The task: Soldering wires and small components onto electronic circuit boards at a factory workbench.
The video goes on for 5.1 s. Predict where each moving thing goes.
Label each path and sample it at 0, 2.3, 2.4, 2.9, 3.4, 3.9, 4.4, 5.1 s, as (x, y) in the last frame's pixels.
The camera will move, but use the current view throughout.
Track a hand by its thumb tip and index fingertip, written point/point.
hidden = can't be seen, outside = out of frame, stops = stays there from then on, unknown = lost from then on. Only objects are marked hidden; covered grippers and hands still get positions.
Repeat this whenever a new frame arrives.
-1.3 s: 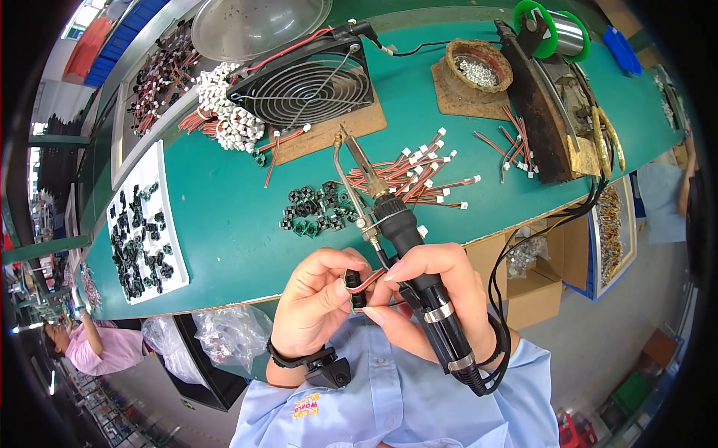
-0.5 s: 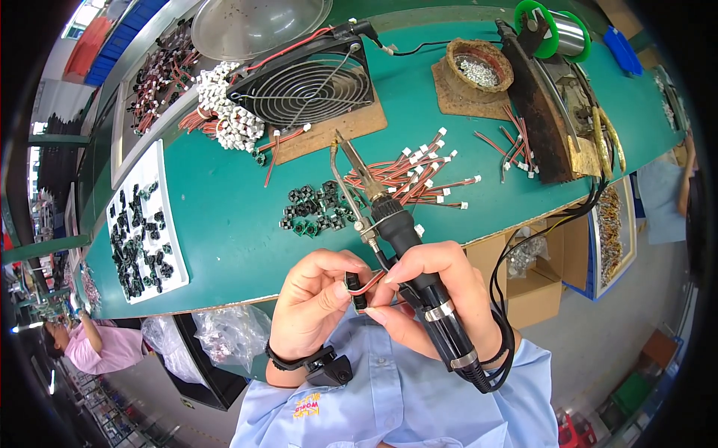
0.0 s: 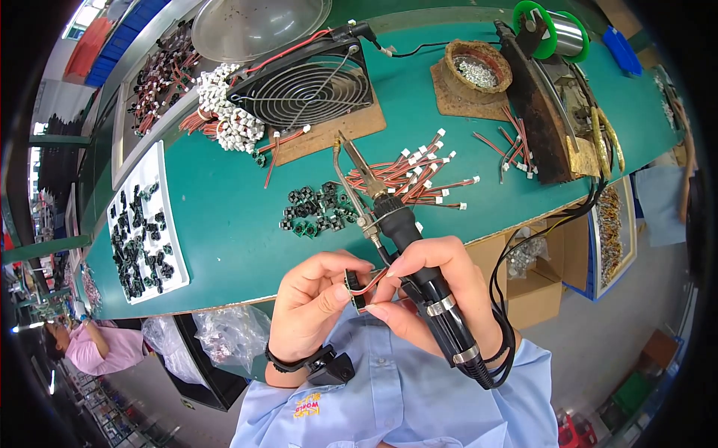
black soldering iron with solder feed tube: (406, 236) hidden hidden (439, 320) (438, 322) (447, 332) (501, 234) (430, 208)
small green circuit board with two red leads: (355, 289) (316, 255) (316, 255) (314, 258) (312, 260) (310, 260) (307, 272) (201, 230)
left hand: (341, 292)/(361, 266) (331, 256)/(321, 254) (330, 255)/(320, 255) (328, 259)/(314, 254) (322, 259)/(316, 255) (317, 257)/(314, 255) (310, 265)/(314, 261) (214, 256)/(201, 240)

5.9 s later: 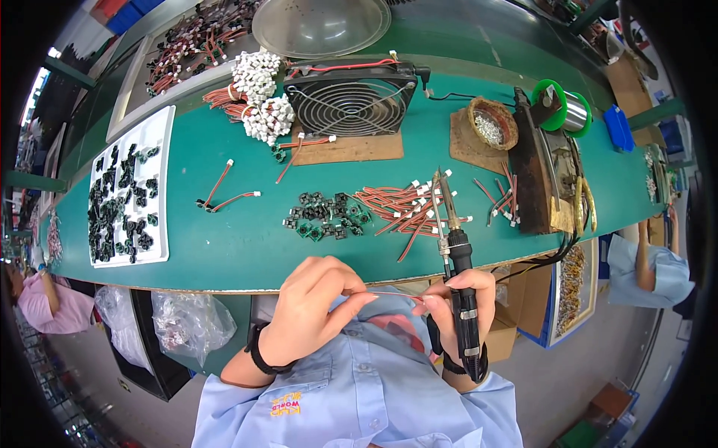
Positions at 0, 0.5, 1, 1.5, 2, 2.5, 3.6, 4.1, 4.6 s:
black soldering iron with solder feed tube: (460, 255) (431, 264) (444, 264) (461, 249) (456, 251) (427, 255) (419, 258) stops
small green circuit board with black sockets: hidden hidden hidden (298, 234) (324, 266) (361, 308) stops
red and black wire with white plug: (395, 295) (392, 300) (392, 305) (420, 293) (411, 299) (383, 309) (373, 309) stops
left hand: (364, 298)/(359, 287) (369, 302)/(370, 294) (373, 311)/(380, 302) (307, 240)/(297, 228) (341, 291)/(338, 276) (359, 313)/(362, 285) (348, 297)/(365, 286) stops
right hand: (426, 300)/(455, 279) (407, 289)/(424, 284) (397, 312)/(426, 296) (421, 295)/(462, 267) (410, 306)/(451, 272) (380, 318)/(415, 289) (374, 317)/(400, 296) (376, 317)/(403, 297) (372, 313)/(407, 296)

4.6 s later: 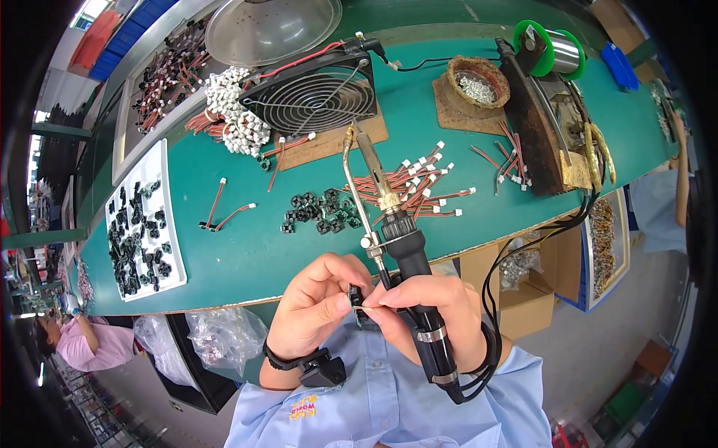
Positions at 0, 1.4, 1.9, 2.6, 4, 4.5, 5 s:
black soldering iron with solder feed tube: (407, 248) (406, 251) (400, 250) (463, 274) (427, 316) stops
small green circuit board with black sockets: (358, 305) (364, 305) (370, 309) (352, 271) (337, 261) stops
red and black wire with white plug: (368, 308) (374, 311) (380, 308) (387, 240) (361, 225) stops
left hand: (343, 301)/(357, 282) (352, 306)/(359, 286) (356, 311)/(359, 294) (349, 274)/(335, 265) (339, 263)/(322, 261) stops
right hand: (369, 310)/(396, 290) (386, 316)/(389, 291) (398, 311)/(387, 284) (434, 335)/(485, 281) (423, 350)/(431, 325) (420, 357)/(432, 329) (418, 359)/(433, 329)

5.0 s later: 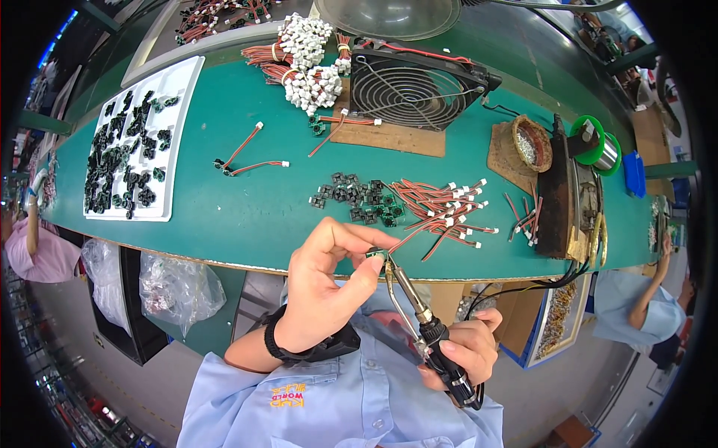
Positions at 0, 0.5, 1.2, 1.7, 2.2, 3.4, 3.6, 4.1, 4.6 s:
black soldering iron with solder feed tube: (433, 334) (433, 336) (522, 282) (432, 331) (433, 330) (524, 249) (508, 233) (424, 248) (494, 250)
small green circuit board with black sockets: (377, 258) (376, 257) (373, 259) (366, 250) (370, 250) (369, 260) (329, 243) (309, 246) (364, 276)
red and black wire with white plug: (416, 230) (413, 226) (419, 232) (406, 217) (409, 218) (417, 232) (367, 206) (338, 205) hidden
left hand: (375, 259)/(362, 253) (372, 258)/(361, 250) (367, 254)/(355, 249) (367, 252)/(351, 244) (370, 250)/(354, 247) (358, 250)/(348, 246) (326, 239)/(316, 235) (304, 248)/(296, 242) (359, 285)/(359, 267)
right hand: (412, 368)/(441, 342) (416, 365)/(440, 345) (496, 291)/(524, 262) (413, 366)/(437, 342) (415, 367)/(438, 343) (504, 242)/(525, 223) (476, 252)/(487, 235) (427, 270)/(420, 258) (446, 281)/(482, 271)

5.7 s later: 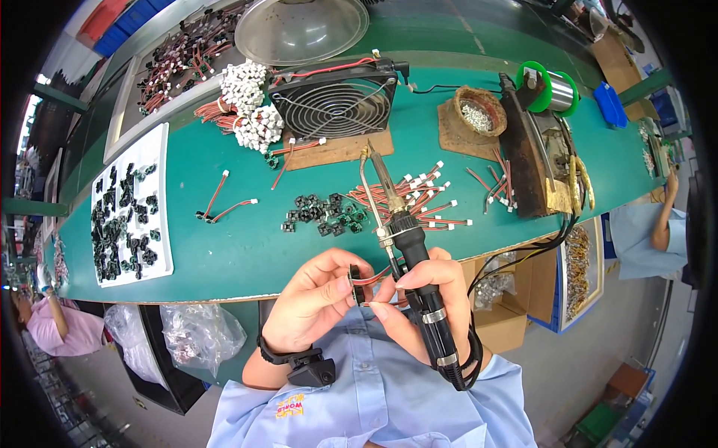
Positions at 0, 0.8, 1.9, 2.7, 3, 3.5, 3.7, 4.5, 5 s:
black soldering iron with solder feed tube: (413, 250) (405, 248) (473, 243) (418, 324) (417, 323) (417, 322) (417, 325) (422, 327) (438, 339)
small green circuit board with black sockets: (356, 286) (360, 286) (345, 269) (324, 255) (325, 256) (327, 258) (325, 258) (330, 262) (320, 260)
red and black wire with white plug: (375, 278) (374, 282) (371, 240) (327, 231) stops
red and black wire with white plug: (384, 304) (383, 306) (390, 264) (364, 235) (364, 235) (364, 234) (363, 234) (368, 238) (369, 244)
left hand: (341, 283)/(358, 266) (345, 282)/(363, 269) (340, 267)/(341, 263) (330, 260)/(316, 258) (333, 262)/(317, 260) (334, 263)/(315, 262) (334, 264)/(314, 263) (336, 268)/(318, 265) (324, 262)/(312, 260)
right hand: (376, 305)/(404, 279) (371, 307)/(398, 289) (404, 282)/(436, 250) (409, 359)/(421, 335) (409, 356)/(420, 332) (411, 357)/(420, 332) (411, 358)/(420, 334) (414, 362)/(426, 337) (428, 368)/(445, 338)

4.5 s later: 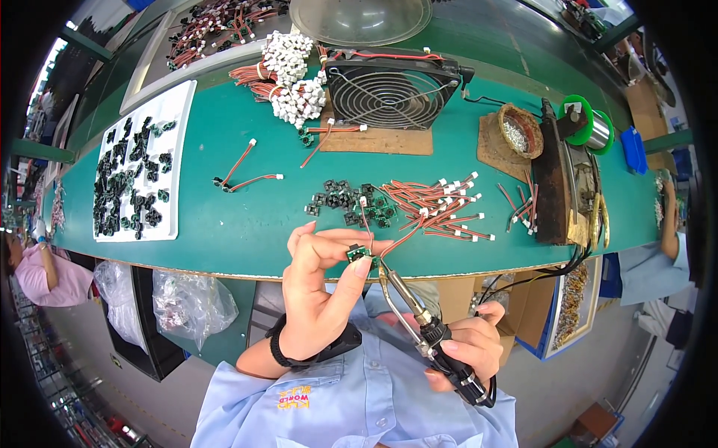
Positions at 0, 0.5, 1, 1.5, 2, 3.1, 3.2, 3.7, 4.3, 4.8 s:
black soldering iron with solder feed tube: (435, 334) (448, 348) (499, 241) (461, 223) (463, 213) (485, 239) (485, 239) (465, 248) (442, 252) (443, 252)
small green circuit board with black sockets: (361, 255) (353, 252) (240, 216) (284, 255) (291, 253) (246, 187) stops
red and black wire with white plug: (367, 225) (367, 226) (251, 187) (312, 219) (320, 218) (243, 161) stops
red and black wire with white plug: (404, 237) (405, 243) (276, 191) (342, 244) (349, 247) (268, 159) stops
small green circuit board with black sockets: hidden hidden hidden hidden hidden (386, 224) (386, 223) (391, 293) (382, 308) (386, 306)
red and black wire with white plug: hidden hidden hidden hidden hidden (449, 264) (447, 265) (418, 282) (398, 308) (402, 307)
left hand: (362, 262)/(346, 256) (354, 255)/(340, 250) (234, 218)/(237, 213) (268, 253)/(270, 244) (276, 249)/(278, 237) (383, 233)/(383, 218) (383, 233)/(382, 219) (383, 293)/(391, 273) (372, 300)/(385, 280) (374, 298)/(386, 283)
right hand: (419, 367)/(439, 345) (432, 375)/(457, 348) (465, 263)/(484, 245) (446, 250)/(444, 236) (444, 245)/(445, 228) (443, 270)/(473, 249) (441, 269)/(472, 248) (425, 287)/(454, 263) (399, 309)/(435, 282) (396, 309)/(435, 289)

